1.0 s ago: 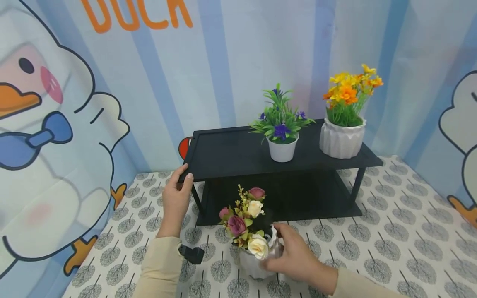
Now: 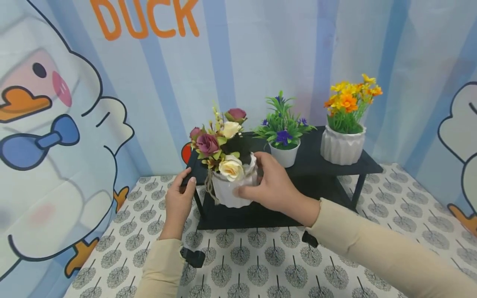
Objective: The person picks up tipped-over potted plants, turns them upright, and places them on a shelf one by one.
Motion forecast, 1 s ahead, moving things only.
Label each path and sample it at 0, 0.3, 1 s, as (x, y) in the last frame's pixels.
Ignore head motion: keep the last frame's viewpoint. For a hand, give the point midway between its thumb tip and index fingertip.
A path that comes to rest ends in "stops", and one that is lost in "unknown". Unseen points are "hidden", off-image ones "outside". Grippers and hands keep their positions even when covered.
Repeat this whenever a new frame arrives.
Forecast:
white pot of purple and cream roses: (229, 166) (223, 152) (219, 140)
right hand: (241, 171) (235, 159) (227, 149)

